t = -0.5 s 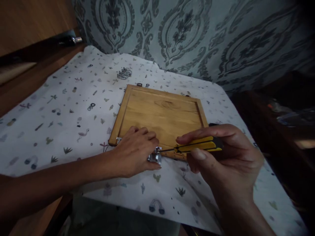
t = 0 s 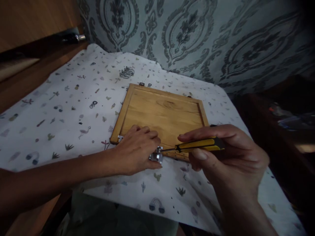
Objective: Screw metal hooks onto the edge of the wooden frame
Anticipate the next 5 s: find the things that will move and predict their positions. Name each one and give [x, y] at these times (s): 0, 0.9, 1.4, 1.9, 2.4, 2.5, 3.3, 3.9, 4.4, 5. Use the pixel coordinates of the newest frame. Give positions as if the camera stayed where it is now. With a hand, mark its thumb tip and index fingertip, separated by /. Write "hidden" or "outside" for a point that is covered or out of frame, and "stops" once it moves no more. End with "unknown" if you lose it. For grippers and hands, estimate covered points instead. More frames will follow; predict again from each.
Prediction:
yellow and black screwdriver: [197, 146] [196, 146] [199, 147] [206, 142] [202, 144] [203, 145] [200, 143] [215, 146] [208, 147] [198, 145]
right hand: [210, 148]/[220, 139] [216, 149]/[216, 136] [214, 151]/[216, 141] [222, 141]/[224, 140] [214, 145]/[221, 141] [213, 146]/[222, 142] [215, 147]/[216, 132] [226, 145]/[230, 140] [218, 147]/[223, 142] [218, 154]/[221, 129]

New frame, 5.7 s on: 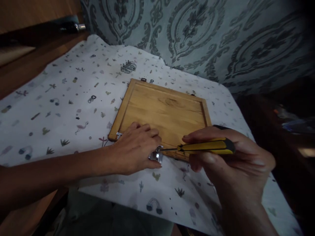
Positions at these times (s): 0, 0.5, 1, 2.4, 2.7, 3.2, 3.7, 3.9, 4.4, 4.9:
yellow and black screwdriver: [203, 147] [212, 143] [209, 144] [208, 155] [206, 147] [200, 141] [197, 138] [201, 140] [191, 143] [192, 143]
right hand: [218, 151]/[222, 140] [237, 142]/[242, 138] [225, 146]/[234, 138] [220, 158]/[227, 143] [220, 149]/[231, 142] [246, 142]/[230, 121] [208, 135]/[216, 137] [205, 133]/[230, 145] [215, 142]/[215, 144] [219, 146]/[215, 144]

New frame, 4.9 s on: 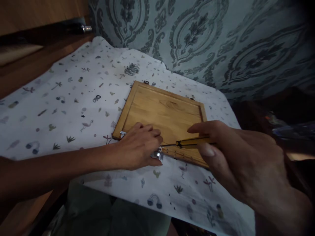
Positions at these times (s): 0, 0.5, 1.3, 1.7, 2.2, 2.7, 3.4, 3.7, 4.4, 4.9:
yellow and black screwdriver: [194, 142] [192, 141] [183, 144] [181, 145] [185, 146] [169, 147] [185, 150] [201, 142] [202, 133] [199, 140]
right hand: [220, 144]/[215, 144] [209, 142]/[229, 155] [204, 146]/[221, 153] [201, 145]/[232, 160] [200, 145]/[228, 161] [201, 139]/[217, 156] [214, 141]/[207, 155] [239, 119]/[207, 154] [242, 103]/[217, 142] [212, 133]/[205, 124]

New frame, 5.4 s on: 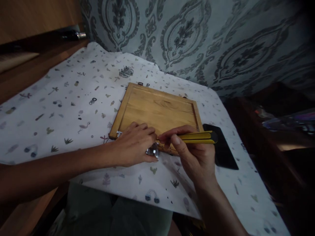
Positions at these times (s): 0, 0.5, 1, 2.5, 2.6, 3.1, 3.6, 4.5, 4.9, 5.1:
yellow and black screwdriver: [192, 138] [192, 135] [186, 131] [191, 116] [190, 116] [194, 112] [192, 115] [191, 114] [202, 114] hidden
left hand: [180, 162]/[175, 146] [179, 162]/[174, 146] [180, 162]/[174, 146] [225, 130]/[222, 131] [225, 130]/[222, 131] [231, 123]/[229, 129] [226, 124]/[222, 129] [219, 123]/[216, 129] [238, 125]/[244, 133] [248, 114]/[237, 126]
right hand: [194, 136]/[189, 139] [198, 132]/[192, 140] [195, 131]/[188, 142] [195, 154]/[196, 128] [194, 153]/[194, 130] [195, 153]/[193, 133] [195, 153]/[191, 135] [195, 153]/[193, 133] [197, 152]/[188, 145] [196, 154]/[186, 140]

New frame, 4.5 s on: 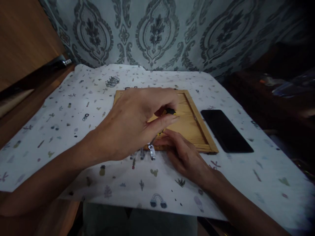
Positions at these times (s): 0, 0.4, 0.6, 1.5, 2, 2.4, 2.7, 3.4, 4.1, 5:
yellow and black screwdriver: [165, 115] [176, 111] hidden hidden hidden hidden hidden hidden hidden hidden
left hand: [193, 116]/[192, 123] [211, 114]/[221, 120] [217, 100]/[212, 115] [208, 90]/[211, 100] [222, 82]/[209, 105] [205, 61]/[219, 92] [230, 68]/[213, 105] [241, 82]/[217, 110] [237, 104]/[244, 116] [245, 89]/[224, 114]
right hand: [193, 150]/[182, 131] [194, 149]/[181, 144] [194, 151]/[178, 139] [193, 150]/[177, 143] [193, 150]/[177, 140] [192, 150]/[177, 139] [193, 150]/[177, 138] [193, 150]/[176, 142] stops

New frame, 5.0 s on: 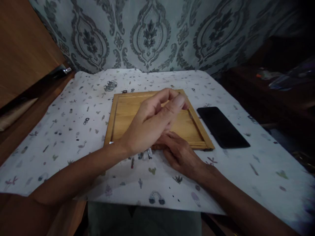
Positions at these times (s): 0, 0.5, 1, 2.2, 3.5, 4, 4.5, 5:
left hand: [221, 91]/[209, 114] [221, 90]/[205, 115] [215, 88]/[206, 116] [216, 88]/[207, 119] [190, 124]/[175, 130] [185, 131]/[173, 144] [193, 128]/[176, 141] [174, 134]/[182, 143]

